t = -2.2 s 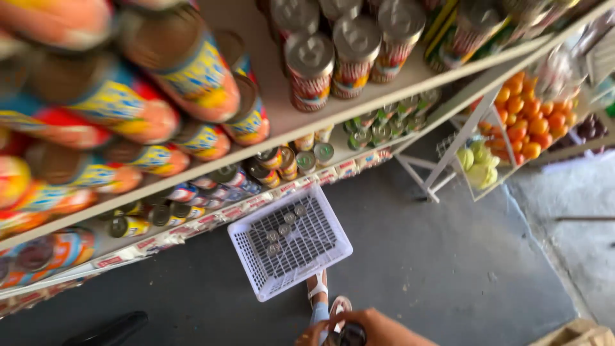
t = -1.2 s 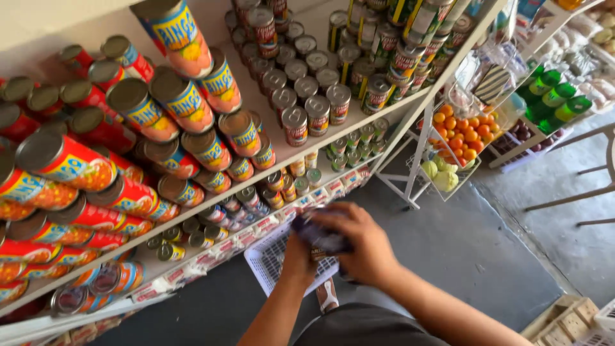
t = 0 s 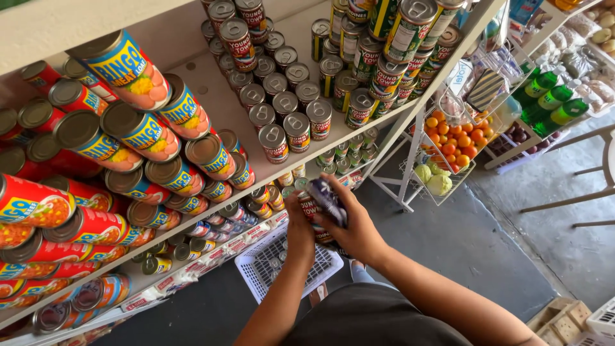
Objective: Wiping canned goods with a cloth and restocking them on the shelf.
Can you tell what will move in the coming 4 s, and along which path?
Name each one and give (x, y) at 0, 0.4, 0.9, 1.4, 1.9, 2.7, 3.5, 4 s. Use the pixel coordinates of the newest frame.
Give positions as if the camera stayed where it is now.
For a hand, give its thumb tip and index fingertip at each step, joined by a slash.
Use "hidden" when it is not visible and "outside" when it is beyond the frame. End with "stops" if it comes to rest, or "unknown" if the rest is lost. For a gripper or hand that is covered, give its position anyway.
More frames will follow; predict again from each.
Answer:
dark blue patterned cloth: (328, 201) (317, 194) (326, 187) (330, 183) (344, 189) (357, 195) (368, 224) (339, 209)
red Young's Town can: (315, 215) (323, 220) (318, 208) (316, 208) (321, 201) (336, 216) (333, 234) (322, 217)
left hand: (291, 202)/(306, 194) (308, 199)/(312, 186) (304, 193)/(308, 186) (297, 198)/(319, 191) (331, 205)/(319, 181) (359, 222)/(339, 198) (348, 252)/(333, 218) (331, 228)/(318, 197)
right hand: (316, 220)/(322, 174) (328, 204)/(315, 179) (329, 212)/(314, 185) (327, 212)/(318, 176) (331, 223)/(337, 181) (346, 232)/(350, 189) (357, 237)/(359, 198) (325, 231)/(335, 203)

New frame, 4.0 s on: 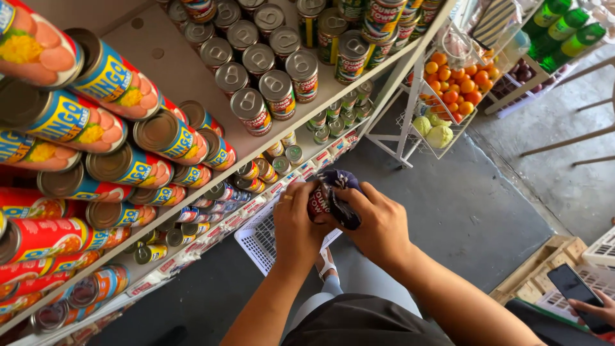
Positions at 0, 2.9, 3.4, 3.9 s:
dark blue patterned cloth: (340, 193) hidden (366, 246) hidden
left hand: (333, 214)/(315, 182) (239, 20)/(238, 10) (333, 265)/(339, 251) (288, 249)/(282, 241)

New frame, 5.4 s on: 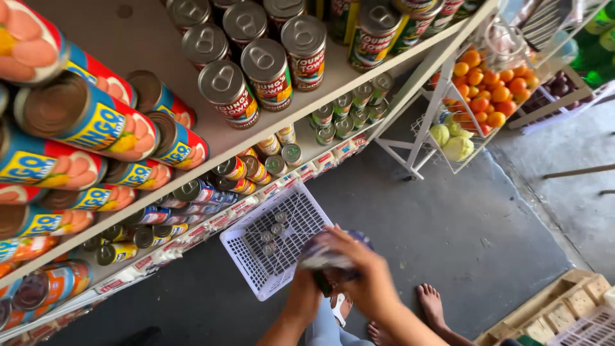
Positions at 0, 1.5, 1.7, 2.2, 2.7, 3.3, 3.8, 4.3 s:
dark blue patterned cloth: (332, 253) (376, 181) (376, 195) (353, 195) (341, 217) (342, 203) (310, 242) (351, 197)
green Young's Town can: (327, 279) (346, 217) (349, 217) (325, 209) (311, 218) (316, 220) (296, 210) (329, 226)
left hand: (319, 260)/(324, 239) (327, 196)/(330, 181) (345, 200)/(340, 177) (323, 202)/(314, 178) (325, 212)/(307, 188) (284, 210)/(293, 193) (271, 204)/(308, 184) (306, 209)/(315, 189)
right hand: (337, 272)/(329, 240) (357, 207)/(356, 180) (362, 205)/(363, 178) (347, 210)/(355, 171) (333, 242)/(334, 198) (338, 233)/(332, 198) (325, 270)/(292, 234) (346, 212)/(351, 181)

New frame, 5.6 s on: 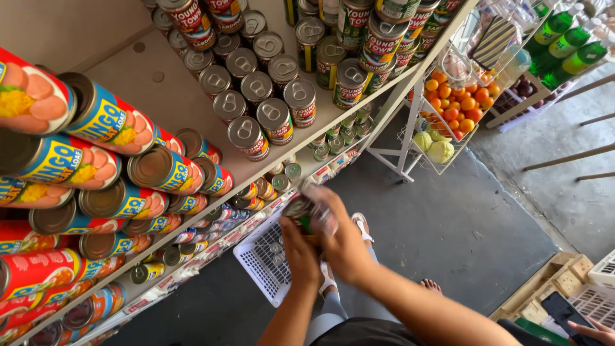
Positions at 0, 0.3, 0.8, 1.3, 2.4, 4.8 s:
dark blue patterned cloth: (320, 210) (308, 191) (328, 202) (334, 206) (346, 250) (312, 144)
green Young's Town can: (304, 218) (310, 229) (308, 212) (320, 224) (299, 197) hidden
left hand: (286, 222)/(298, 206) (289, 226)/(305, 206) (284, 220)/(296, 191) (302, 214)/(311, 191) (286, 202)/(262, 183) (323, 228)/(328, 216)
right hand: (317, 221)/(312, 194) (310, 209)/(298, 190) (331, 228)/(317, 196) (340, 209)/(328, 197) (368, 215)/(360, 231) (297, 114)/(301, 78)

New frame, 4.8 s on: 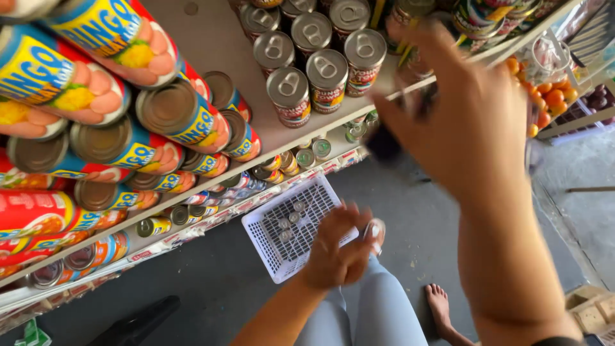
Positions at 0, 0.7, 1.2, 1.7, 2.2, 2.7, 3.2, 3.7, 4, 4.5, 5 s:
dark blue patterned cloth: (386, 141) (418, 299) (412, 277) (406, 257) (404, 240) (338, 248) (338, 246) (402, 215) (392, 190) (408, 172) (379, 206)
red and green Young's Town can: (294, 218) (294, 218) (303, 205) (318, 211) (324, 267) (331, 326) (334, 321) (387, 245) (426, 252) (456, 246) (407, 258)
left hand: (361, 242)/(375, 233) (308, 239)/(304, 234) (305, 214)/(291, 202) (317, 225)/(308, 210) (309, 237)/(322, 221) (340, 244)/(347, 221) (313, 223)/(334, 206) (326, 192)/(350, 175) (335, 192)/(353, 169) (389, 198)/(363, 165) (346, 205)/(347, 186)
right hand: (374, 96)/(396, 44) (370, 294)/(379, 293) unknown

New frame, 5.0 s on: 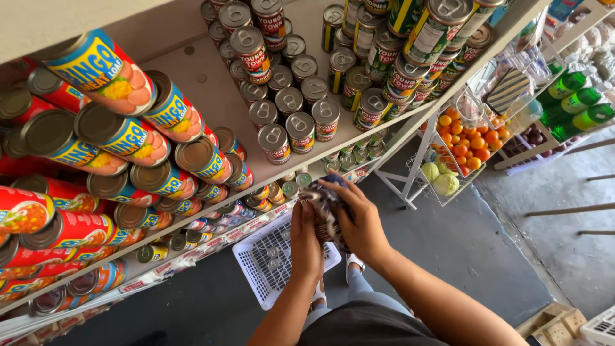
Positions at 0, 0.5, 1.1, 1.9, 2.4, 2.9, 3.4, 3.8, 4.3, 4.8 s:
dark blue patterned cloth: (327, 202) (322, 202) (323, 200) (328, 193) (321, 209) (333, 192) (338, 206) (331, 212) (329, 218) (332, 204)
red and green Young's Town can: (320, 218) (313, 216) (314, 214) (318, 206) (311, 195) (325, 217) (322, 212) (321, 218) (315, 210) (328, 228)
left hand: (307, 208)/(309, 192) (290, 205)/(313, 194) (295, 208)/(315, 198) (308, 193)/(307, 180) (293, 196)/(307, 186) (302, 205)/(315, 193) (298, 201)/(314, 187) (303, 202)/(318, 192) (297, 207)/(318, 197) (304, 207)/(314, 196)
right hand: (334, 209)/(320, 183) (330, 222)/(320, 203) (327, 224)/(314, 211) (334, 211)/(324, 187) (324, 231)/(307, 215) (336, 213)/(327, 189) (343, 222)/(333, 205) (337, 228)/(324, 206) (338, 242)/(319, 216) (336, 223)/(322, 201)

